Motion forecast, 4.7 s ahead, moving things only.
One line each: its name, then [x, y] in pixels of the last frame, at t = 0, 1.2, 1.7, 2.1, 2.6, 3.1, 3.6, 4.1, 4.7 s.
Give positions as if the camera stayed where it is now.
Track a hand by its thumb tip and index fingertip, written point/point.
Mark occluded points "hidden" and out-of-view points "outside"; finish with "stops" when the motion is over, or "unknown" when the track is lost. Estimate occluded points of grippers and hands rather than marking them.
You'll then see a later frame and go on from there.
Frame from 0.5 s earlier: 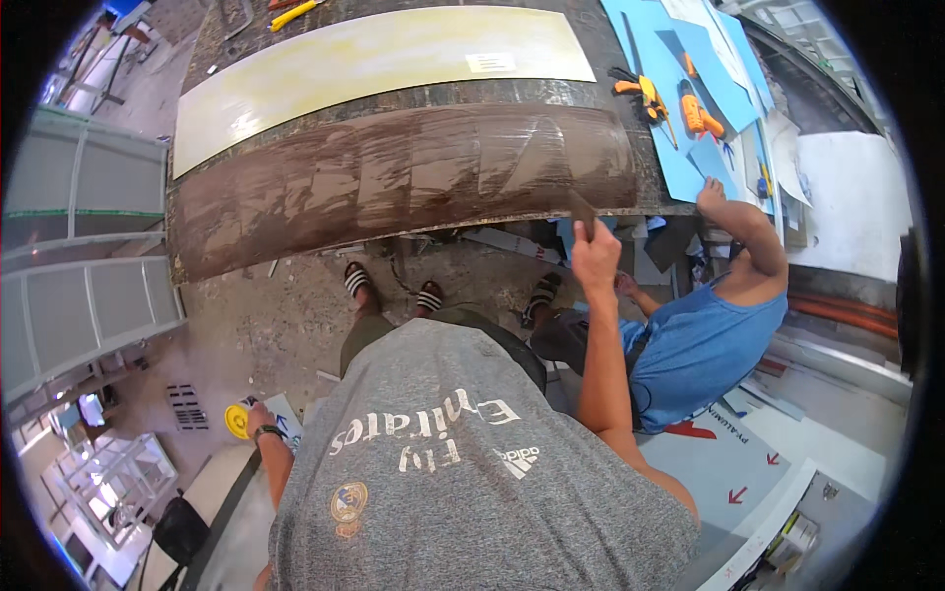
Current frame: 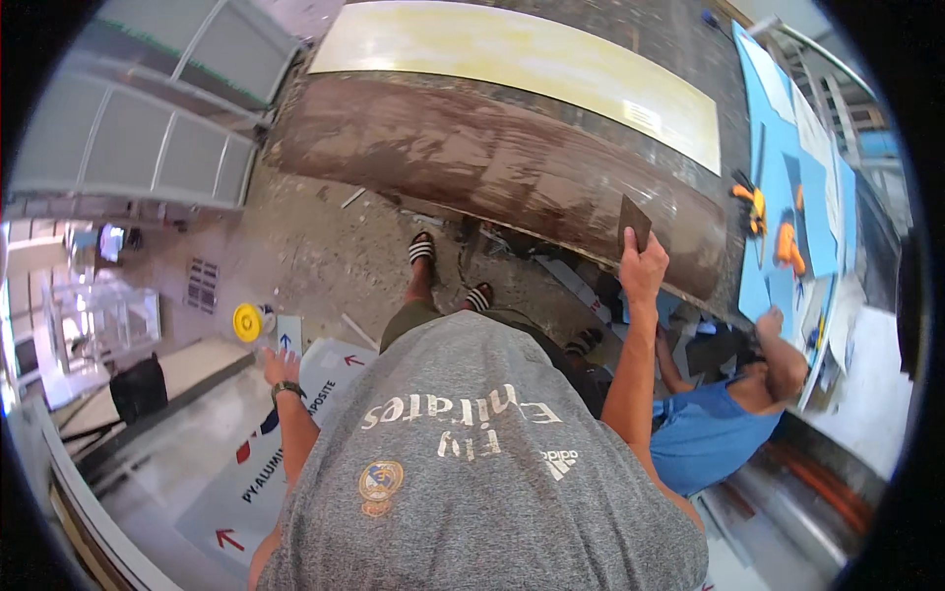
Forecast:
flat brown glue spreader: [635, 220] [649, 247] [585, 238] [581, 255] [581, 220] [529, 203] [345, 89] [324, 76] [300, 125]
left hand: [262, 346]/[272, 343] [239, 125]/[268, 128] [234, 141]/[254, 132] [253, 159]/[268, 156] [257, 135]/[269, 140] [187, 279]/[192, 272] [185, 292]/[192, 293] [191, 186]/[198, 185] [258, 75]/[257, 82]
right hand: [632, 234]/[635, 230] [639, 252]/[648, 261] [577, 247]/[586, 246] [569, 267]/[579, 260] [573, 233]/[583, 229] [520, 207]/[527, 207] [342, 101]/[350, 91] [341, 71]/[349, 69] [299, 120]/[310, 127]

